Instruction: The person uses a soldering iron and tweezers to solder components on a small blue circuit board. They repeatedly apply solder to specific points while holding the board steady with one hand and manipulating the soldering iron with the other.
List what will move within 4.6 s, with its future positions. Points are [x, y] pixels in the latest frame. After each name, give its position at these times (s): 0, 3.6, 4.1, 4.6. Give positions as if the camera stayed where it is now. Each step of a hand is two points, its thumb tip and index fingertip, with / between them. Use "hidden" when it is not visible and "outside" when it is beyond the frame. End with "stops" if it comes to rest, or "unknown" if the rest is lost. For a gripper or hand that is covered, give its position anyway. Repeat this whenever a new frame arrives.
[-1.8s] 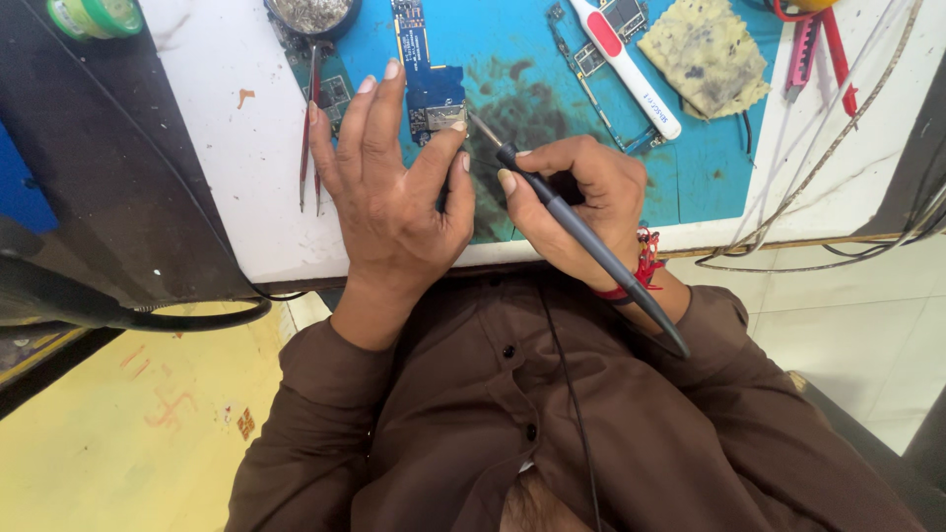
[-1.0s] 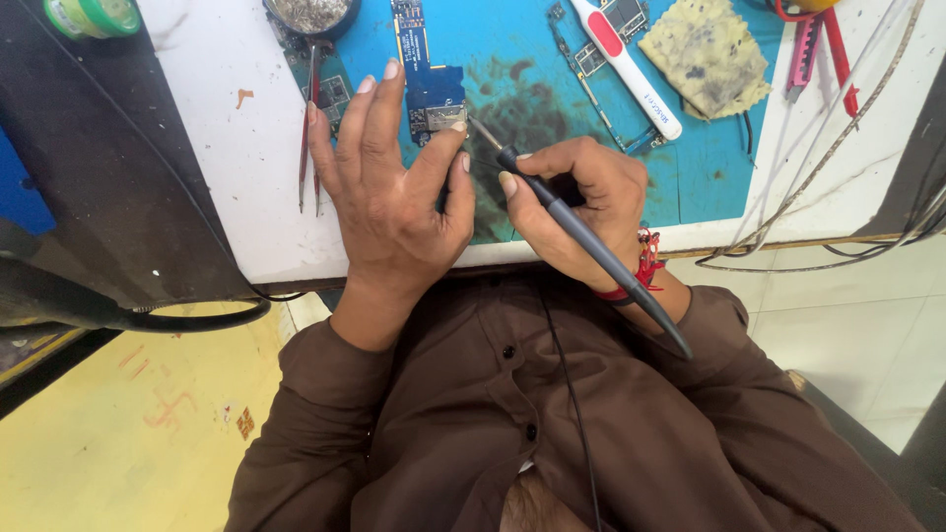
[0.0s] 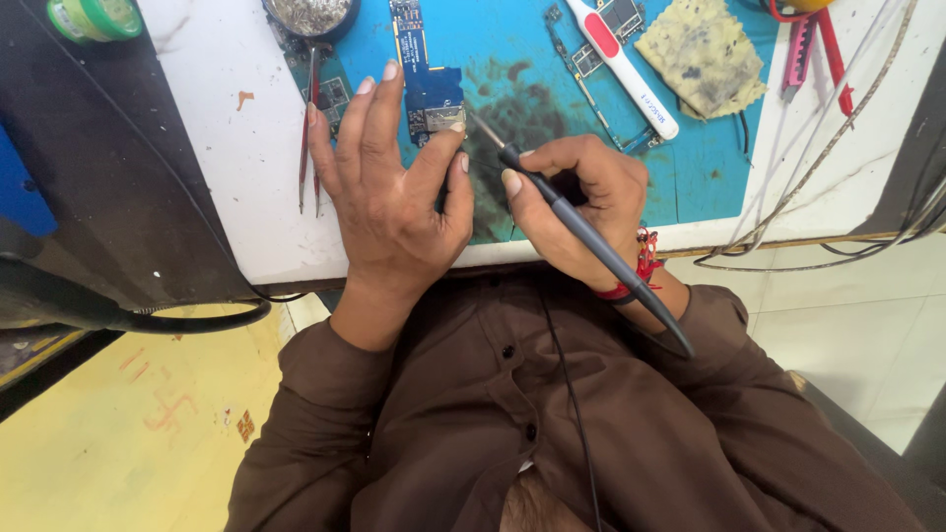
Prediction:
grey soldering iron: [578, 223] hidden hidden [709, 127]
left hand: [460, 159]/[455, 137] [471, 142]/[462, 104] [471, 139]/[459, 104] [467, 146]/[455, 106]

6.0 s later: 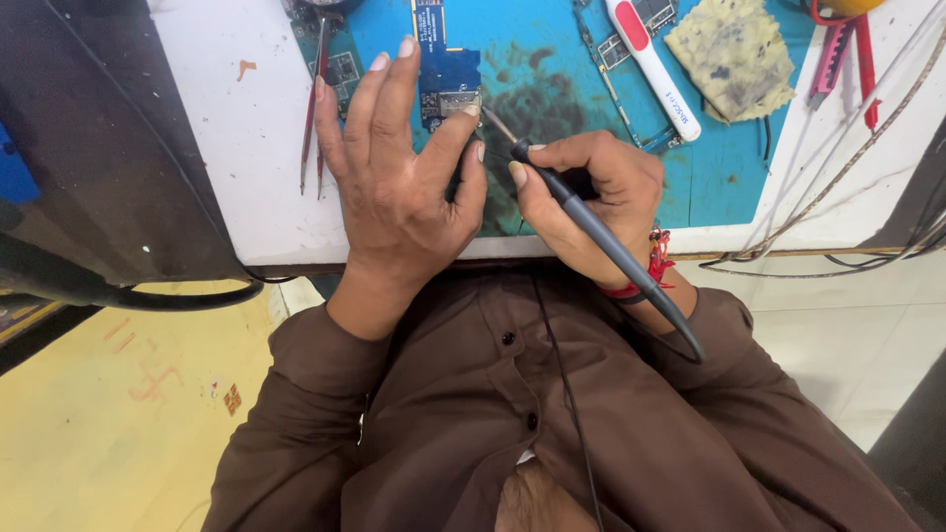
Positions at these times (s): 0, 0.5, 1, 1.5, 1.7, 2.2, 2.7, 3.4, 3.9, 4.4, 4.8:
grey soldering iron: [588, 220] [587, 220] [588, 219] [588, 216] [588, 215] [588, 215] [594, 210] [594, 201] [591, 201] [589, 209] [587, 210]
red tweezers: [312, 108] [312, 108] [312, 108] [312, 108] [312, 108] [312, 108] [312, 108] [302, 104] [163, 59] [208, 65] [243, 70]
left hand: [471, 148]/[469, 115] [471, 147]/[469, 117] [471, 149]/[469, 118] [472, 146]/[468, 121] [470, 146]/[467, 115] [473, 149]/[467, 124] [474, 145]/[469, 117] [309, 138]/[288, 120] [224, 86]/[182, 41] outside/[247, 16] outside/[262, 10]
right hand: [521, 171]/[542, 156] [523, 165]/[541, 153] [524, 164]/[539, 152] [522, 163]/[540, 152] [523, 159]/[541, 148] [526, 161]/[541, 149] [528, 154]/[550, 139] [523, 139]/[544, 123] [522, 139]/[543, 124] [520, 153]/[541, 135] [516, 156]/[538, 138]

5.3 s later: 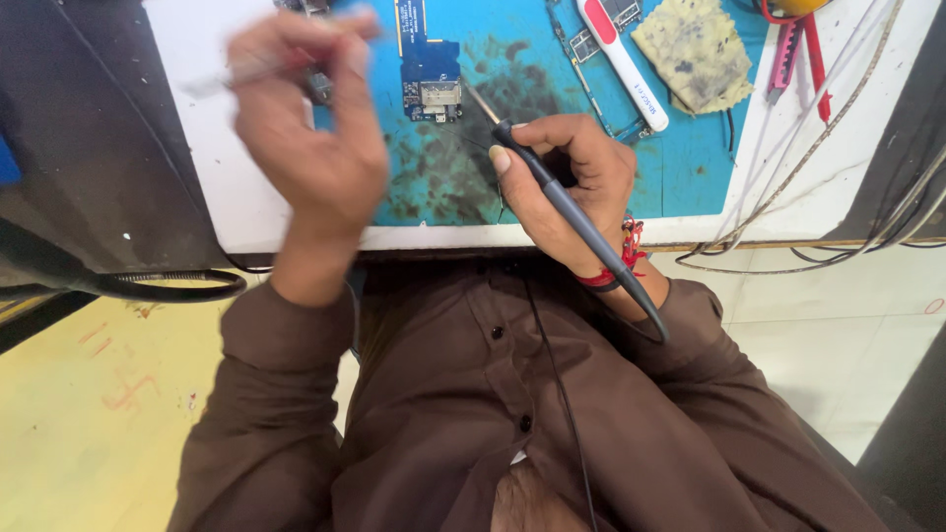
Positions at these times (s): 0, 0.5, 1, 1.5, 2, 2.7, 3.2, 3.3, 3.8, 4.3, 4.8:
red tweezers: [273, 65] [426, 175] [440, 182] [414, 170] [410, 160] stops
left hand: [355, 52]/[330, 40] [451, 143]/[442, 135] [452, 153]/[450, 145] [447, 136]/[434, 136] [443, 131]/[430, 131] stops
right hand: [502, 152]/[523, 135] [509, 159]/[528, 148] [497, 166]/[517, 151] stops

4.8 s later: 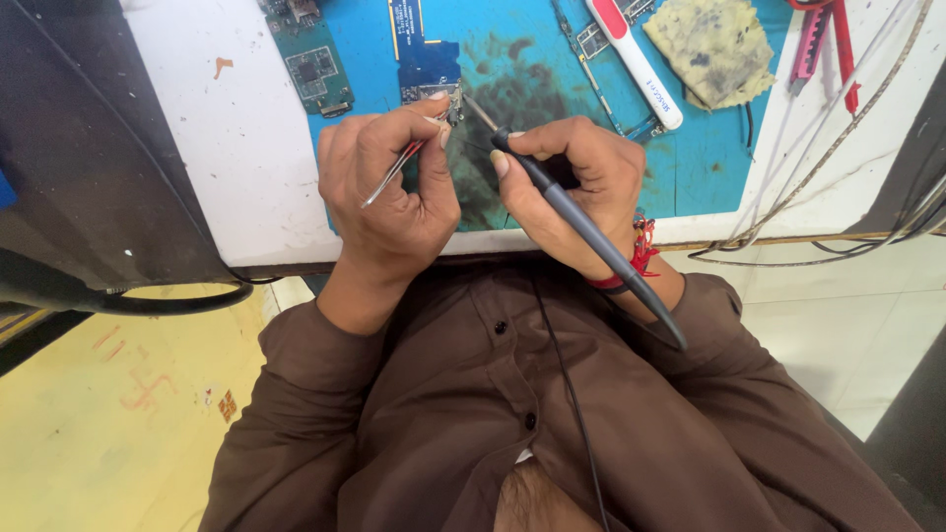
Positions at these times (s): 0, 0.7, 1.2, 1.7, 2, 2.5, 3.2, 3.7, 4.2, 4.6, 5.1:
red tweezers: [404, 157] [402, 156] [401, 154] [401, 151] [403, 151] [403, 151] [399, 150] [385, 140] stops
left hand: [439, 125]/[425, 129] [439, 127]/[425, 128] [436, 128]/[425, 126] [436, 125]/[425, 126] [437, 126]/[427, 124] [439, 122]/[428, 127] [434, 125]/[423, 126] [430, 118]/[415, 114] stops

